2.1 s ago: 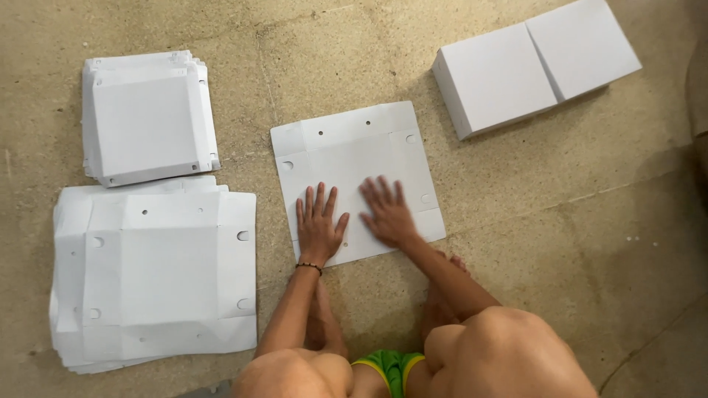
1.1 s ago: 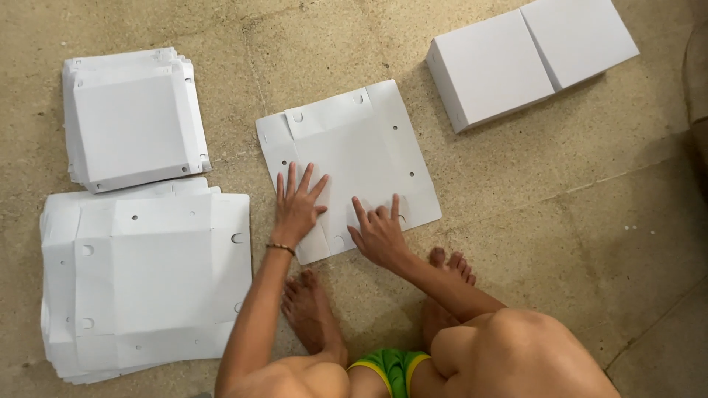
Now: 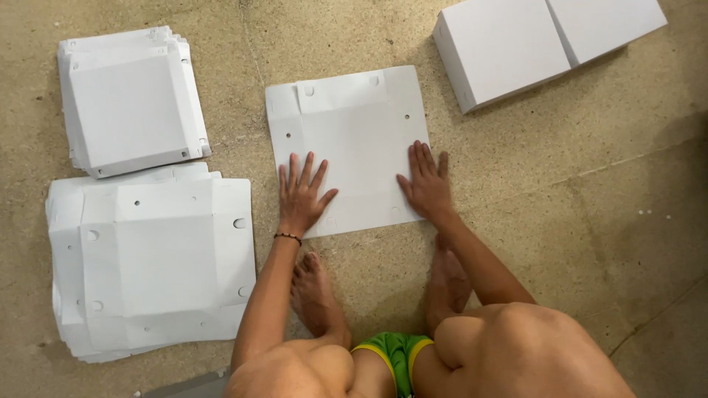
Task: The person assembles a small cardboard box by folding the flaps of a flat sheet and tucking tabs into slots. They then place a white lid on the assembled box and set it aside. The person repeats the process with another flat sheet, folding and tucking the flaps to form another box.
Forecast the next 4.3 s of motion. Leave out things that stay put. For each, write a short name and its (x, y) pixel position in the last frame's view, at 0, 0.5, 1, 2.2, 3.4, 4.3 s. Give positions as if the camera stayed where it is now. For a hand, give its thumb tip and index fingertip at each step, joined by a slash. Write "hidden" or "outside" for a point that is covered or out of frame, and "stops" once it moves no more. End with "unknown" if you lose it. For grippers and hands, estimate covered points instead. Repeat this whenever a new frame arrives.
white and grey die-cut cardboard sheet: (351, 150) (333, 166) (345, 168) (351, 131) (346, 153) (358, 178)
left hand: (338, 191)/(327, 162) (360, 195)/(345, 167) (367, 202)/(356, 171) (287, 155)/(314, 135) (314, 232)/(315, 186) (313, 232)/(316, 213)
right hand: (398, 176)/(410, 148) (358, 192)/(359, 173) (376, 127)/(391, 102) (357, 205)/(333, 184) (403, 185)/(417, 158) (422, 229)/(427, 198)

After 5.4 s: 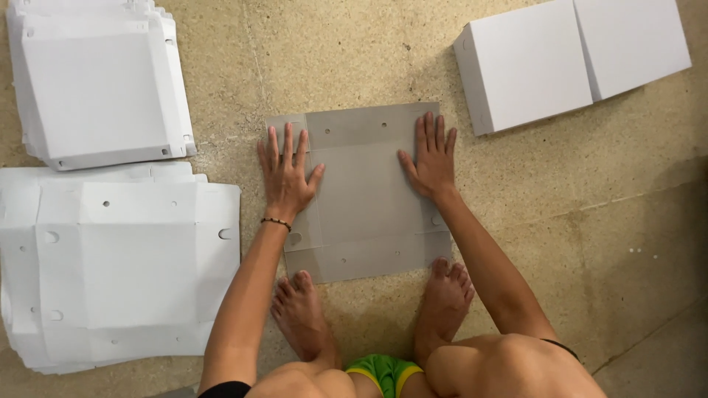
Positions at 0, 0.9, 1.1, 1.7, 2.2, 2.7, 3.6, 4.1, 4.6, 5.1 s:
white and grey die-cut cardboard sheet: (360, 191) (361, 173) (359, 168) (364, 170) (358, 169) (363, 170) (359, 163) (363, 167) stops
left hand: (323, 165)/(306, 132) (346, 187)/(328, 154) (340, 183)/(326, 154) (362, 217)/(355, 185) (334, 278)/(325, 221) (319, 256)/(313, 235) (310, 193)/(298, 175) (378, 244)/(375, 214) (344, 233)/(329, 206) (337, 235)/(313, 209)
right hand: (399, 153)/(419, 120) (394, 170)/(417, 139) (394, 167)/(416, 136) (389, 208)/(399, 175) (398, 255)/(402, 213) (420, 245)/(419, 220) (416, 183)/(435, 174) (388, 207)/(403, 182) (373, 242)/(387, 207) (362, 245)/(373, 210)

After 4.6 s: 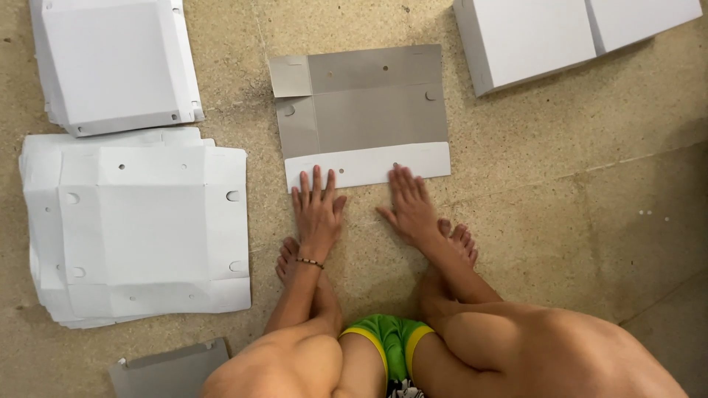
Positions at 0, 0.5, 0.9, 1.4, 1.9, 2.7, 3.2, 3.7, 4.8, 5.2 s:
white and grey die-cut cardboard sheet: (362, 130) (364, 133) (365, 132) (362, 130) (363, 130) (374, 129) (355, 127) (342, 119) (352, 132) (353, 136)
left hand: (346, 197)/(332, 172) (340, 199)/(317, 175) (338, 199)/(317, 174) (337, 197)/(315, 172) (342, 193)/(330, 166) (354, 196)/(327, 166) (310, 165)/(316, 137) (334, 161)/(305, 130) (331, 174)/(331, 138) (296, 208)/(309, 188)
right hand: (377, 207)/(391, 172) (365, 209)/(376, 174) (393, 195)/(416, 163) (341, 220)/(345, 181) (406, 195)/(431, 163) (392, 203)/(423, 176) (432, 160)/(448, 137) (410, 180)/(412, 178) (406, 218)/(411, 162) (414, 207)/(414, 182)

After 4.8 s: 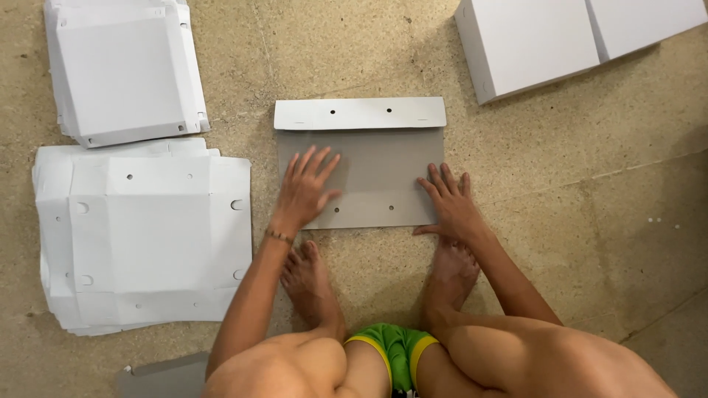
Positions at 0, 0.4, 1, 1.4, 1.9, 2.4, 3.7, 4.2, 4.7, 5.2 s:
left hand: (339, 191)/(339, 156) (305, 224)/(318, 204) (317, 175)/(292, 168) (341, 193)/(346, 183) (363, 213)/(357, 190) (349, 213)/(333, 189) (342, 223)/(322, 198) (337, 224)/(321, 200) (380, 228)/(363, 196) (326, 220)/(306, 197)
right hand: (414, 234)/(419, 178) (421, 222)/(422, 197) (419, 174)/(439, 158) (417, 174)/(440, 153) (355, 226)/(355, 194) (405, 216)/(422, 185) (347, 236)/(346, 199) (394, 227)/(401, 196) (404, 219)/(425, 190) (407, 217)/(428, 189)

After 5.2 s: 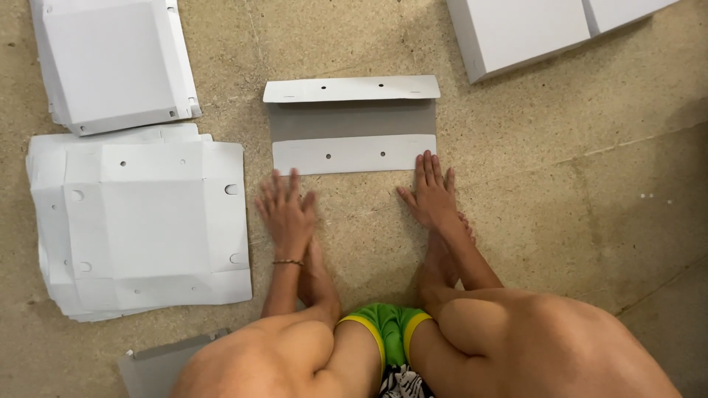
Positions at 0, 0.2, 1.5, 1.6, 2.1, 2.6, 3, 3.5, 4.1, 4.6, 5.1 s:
white and grey die-cut cardboard sheet: (353, 124) (353, 125) (348, 119) (346, 117) (348, 114) (351, 113) (351, 115) (349, 109) (342, 109) (347, 115) (346, 116)
left hand: (316, 190)/(295, 168) (307, 191)/(288, 172) (322, 193)/(300, 160) (329, 198)/(300, 159) (328, 204)/(301, 162) (327, 200)/(305, 158) (315, 181)/(308, 167) (325, 141)/(294, 129) (337, 172)/(338, 158) (348, 186)/(342, 161) (347, 186)/(341, 164)
right hand: (398, 186)/(420, 158) (397, 188)/(419, 158) (378, 190)/(377, 145) (365, 200)/(358, 158) (391, 193)/(406, 182) (386, 206)/(411, 170) (389, 184)/(401, 164) (377, 144)/(407, 140) (381, 136)/(406, 132) (342, 186)/(346, 154) (350, 197)/(359, 161)

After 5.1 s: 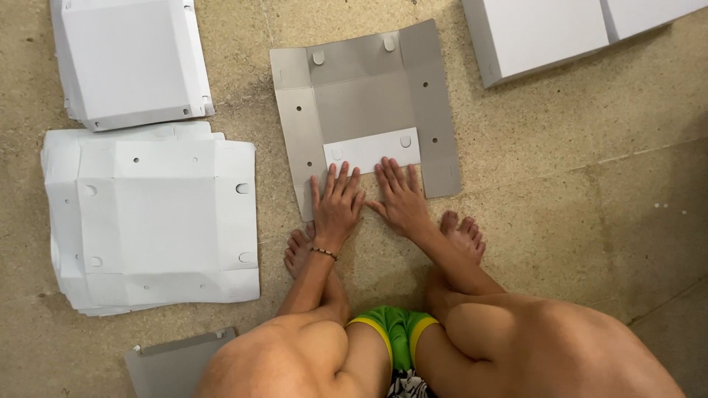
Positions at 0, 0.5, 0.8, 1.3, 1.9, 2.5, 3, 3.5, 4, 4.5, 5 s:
left hand: (364, 192)/(359, 169) (364, 193)/(358, 169) (361, 195)/(357, 169) (364, 194)/(357, 171) (370, 211)/(358, 173) (376, 198)/(368, 163) (375, 197)/(367, 162) (372, 204)/(366, 166) (372, 203)/(366, 165) (373, 203)/(366, 165) (316, 208)/(349, 173)
right hand: (366, 203)/(377, 167) (381, 189)/(400, 163) (354, 203)/(360, 173) (400, 189)/(413, 165) (427, 207)/(432, 169) (447, 193)/(442, 164) (450, 194)/(436, 176) (456, 185)/(440, 176) (437, 140)/(451, 116) (428, 145)/(441, 124) (417, 153)/(439, 103)

